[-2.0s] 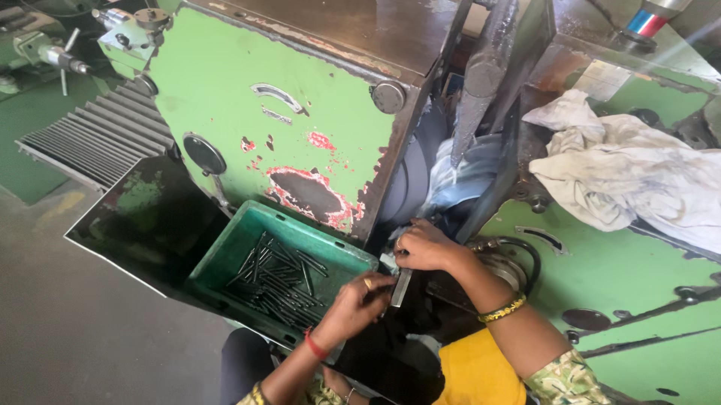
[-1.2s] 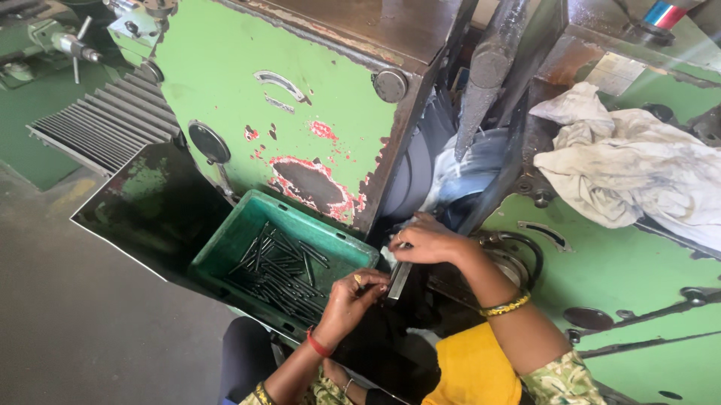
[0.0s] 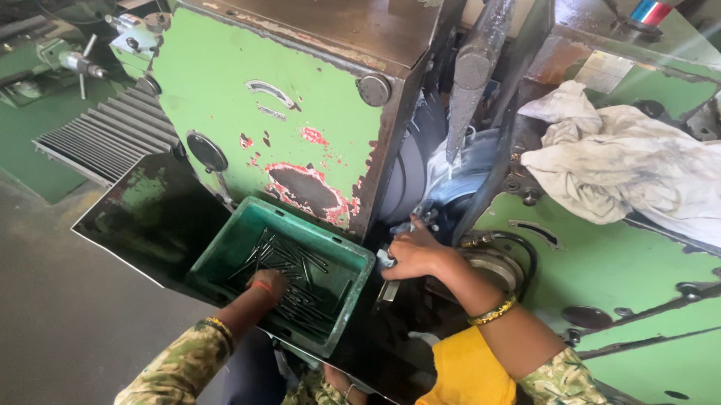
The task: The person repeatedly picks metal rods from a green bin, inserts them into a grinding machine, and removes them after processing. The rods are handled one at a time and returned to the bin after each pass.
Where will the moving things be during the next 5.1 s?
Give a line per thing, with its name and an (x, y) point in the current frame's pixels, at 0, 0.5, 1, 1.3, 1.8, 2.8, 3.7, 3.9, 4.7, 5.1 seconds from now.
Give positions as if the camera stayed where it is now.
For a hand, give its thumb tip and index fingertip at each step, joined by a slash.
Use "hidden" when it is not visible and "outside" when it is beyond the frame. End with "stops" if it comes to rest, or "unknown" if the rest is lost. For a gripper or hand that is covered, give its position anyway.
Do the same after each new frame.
metal rod: hidden hidden (306, 265) (283, 270) (343, 267) (376, 268) (391, 276) (385, 277) hidden hidden
left hand: (276, 291)/(275, 287) (281, 278)/(281, 277) (292, 243)/(300, 241) (278, 248)/(290, 252) (358, 271)/(362, 251) (368, 271)/(377, 258) (377, 296)/(378, 268) (378, 286)/(372, 269) (280, 302)/(283, 296) (283, 301)/(287, 298)
right hand: (387, 276)/(405, 263) (389, 270)/(404, 259) (389, 267)/(397, 250) (390, 267)/(397, 250) (393, 258)/(400, 250) (398, 254)/(405, 251) (395, 244)/(399, 244) (380, 276)/(386, 252) (388, 270)/(395, 255) (389, 269)/(398, 252)

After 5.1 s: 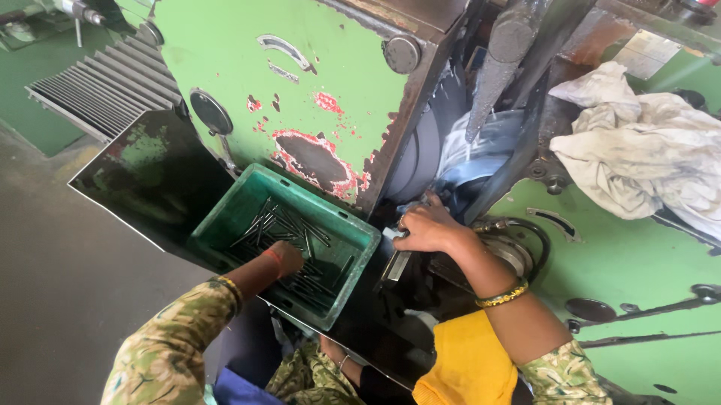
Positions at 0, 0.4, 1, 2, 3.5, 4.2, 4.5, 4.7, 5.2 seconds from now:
metal rod: hidden (335, 234) (374, 248) (396, 257) hidden hidden hidden hidden hidden
metal rod: hidden hidden hidden hidden hidden hidden (318, 253) (348, 246) (388, 253)
left hand: (285, 270)/(290, 267) (328, 250)/(335, 225) (373, 256)/(373, 244) (381, 277)/(393, 259) (305, 264)/(309, 260) (309, 288)/(315, 276) (314, 265)/(312, 260) (334, 260)/(340, 256) (376, 264)/(381, 252)
right hand: (397, 247)/(407, 231) (401, 240)/(407, 232) (403, 235)/(409, 230) (407, 229)/(412, 228) (399, 239)/(405, 223) (403, 234)/(406, 226) (403, 230)/(407, 224) stops

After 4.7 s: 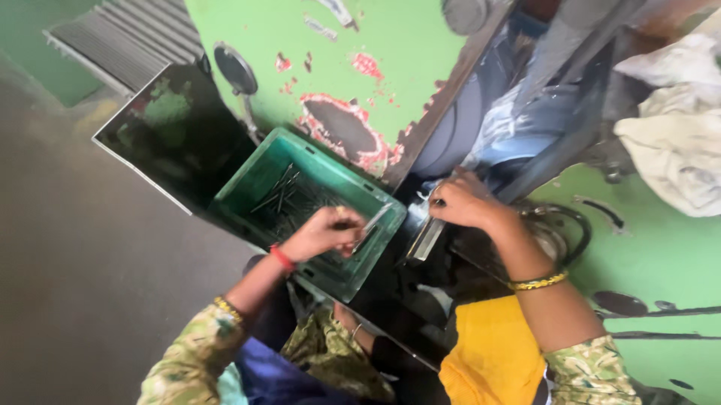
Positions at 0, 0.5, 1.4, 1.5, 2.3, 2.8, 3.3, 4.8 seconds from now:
metal rod: (373, 222) (414, 232) (413, 232) (413, 235) hidden hidden hidden hidden
left hand: (358, 236)/(364, 231) (403, 243)/(408, 231) (402, 240)/(401, 226) (393, 240)/(395, 227) (301, 227)/(303, 222) (315, 220)/(315, 220) (333, 249)/(343, 242) (403, 266)/(411, 248)
right hand: (432, 211)/(436, 206) (435, 208)/(435, 202) (411, 251)/(419, 228) (411, 248)/(418, 227) (419, 232)/(426, 213) (422, 228)/(427, 211) (425, 222)/(429, 211) (430, 212)/(432, 209)

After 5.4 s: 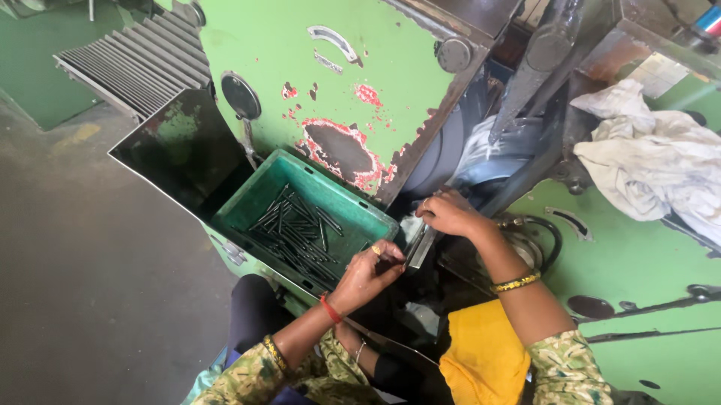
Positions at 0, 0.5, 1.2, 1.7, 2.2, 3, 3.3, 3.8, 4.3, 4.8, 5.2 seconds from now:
metal rod: hidden hidden hidden hidden hidden (387, 244) (407, 256) (410, 253) hidden hidden hidden
left hand: (401, 270)/(398, 256) (389, 265)/(395, 242) (351, 252)/(354, 235) (304, 263)/(301, 263) (299, 269)/(302, 265) (374, 244)/(379, 237) (399, 275)/(401, 261) (400, 275)/(401, 256) (393, 266)/(388, 234) (302, 264)/(303, 258) (285, 267)/(284, 263)
right hand: (424, 218)/(420, 217) (415, 236)/(413, 221) (406, 258)/(414, 243) (409, 252)/(418, 238) (410, 245)/(415, 230) (416, 237)/(415, 230) (417, 232)/(419, 229) (418, 226)/(413, 223) (401, 277)/(409, 260) (411, 252)/(418, 242) (410, 249)/(417, 239)

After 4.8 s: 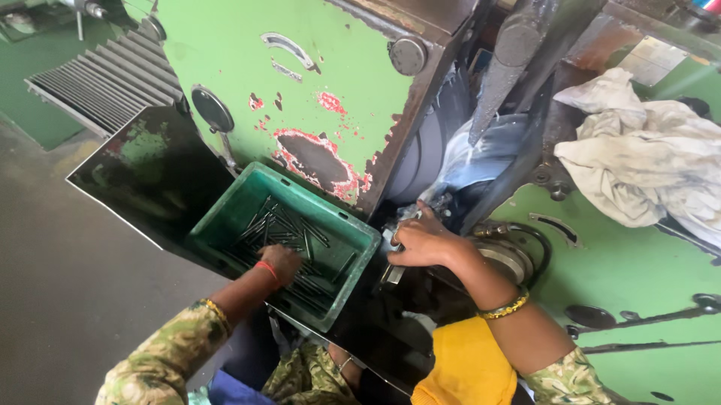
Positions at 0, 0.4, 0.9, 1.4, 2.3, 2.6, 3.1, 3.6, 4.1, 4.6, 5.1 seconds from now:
metal rod: hidden hidden hidden (307, 248) (378, 272) (385, 274) (386, 265) hidden hidden hidden hidden
left hand: (291, 270)/(292, 264) (276, 272)/(276, 268) (272, 267)/(273, 261) (307, 249)/(304, 247) (392, 254)/(385, 253) (387, 266)/(392, 256) (373, 257)/(378, 238) (263, 265)/(256, 252) (266, 261)/(264, 254) (278, 247)/(278, 248) (330, 244)/(338, 244)
right hand: (393, 260)/(402, 248) (392, 257)/(401, 245) (395, 251)/(402, 239) (396, 245)/(402, 238) (401, 236)/(405, 234) (402, 237)/(403, 232) (387, 260)/(392, 243) (389, 263)/(401, 245) (391, 260)/(404, 246) (394, 256)/(400, 239) (396, 251)/(401, 236)

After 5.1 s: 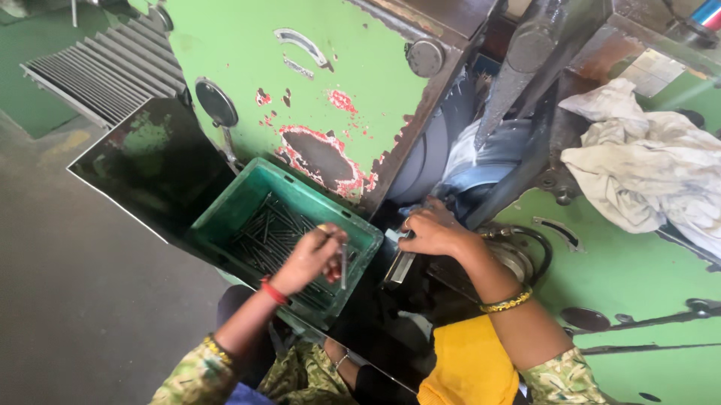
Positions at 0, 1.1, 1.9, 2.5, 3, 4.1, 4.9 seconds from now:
metal rod: (344, 266) (394, 263) hidden hidden hidden hidden hidden
metal rod: hidden hidden hidden hidden hidden (372, 273) (399, 267)
left hand: (338, 238)/(345, 238) (382, 286)/(385, 268) (374, 283)/(382, 254) (270, 271)/(272, 261) (266, 259)/(262, 254) (367, 258)/(376, 248) (385, 290)/(396, 269)
right hand: (401, 247)/(406, 233) (406, 232)/(410, 229) (393, 285)/(404, 266) (397, 264)/(408, 248) (400, 252)/(412, 239) (407, 242)/(412, 237) (409, 234)/(411, 234)

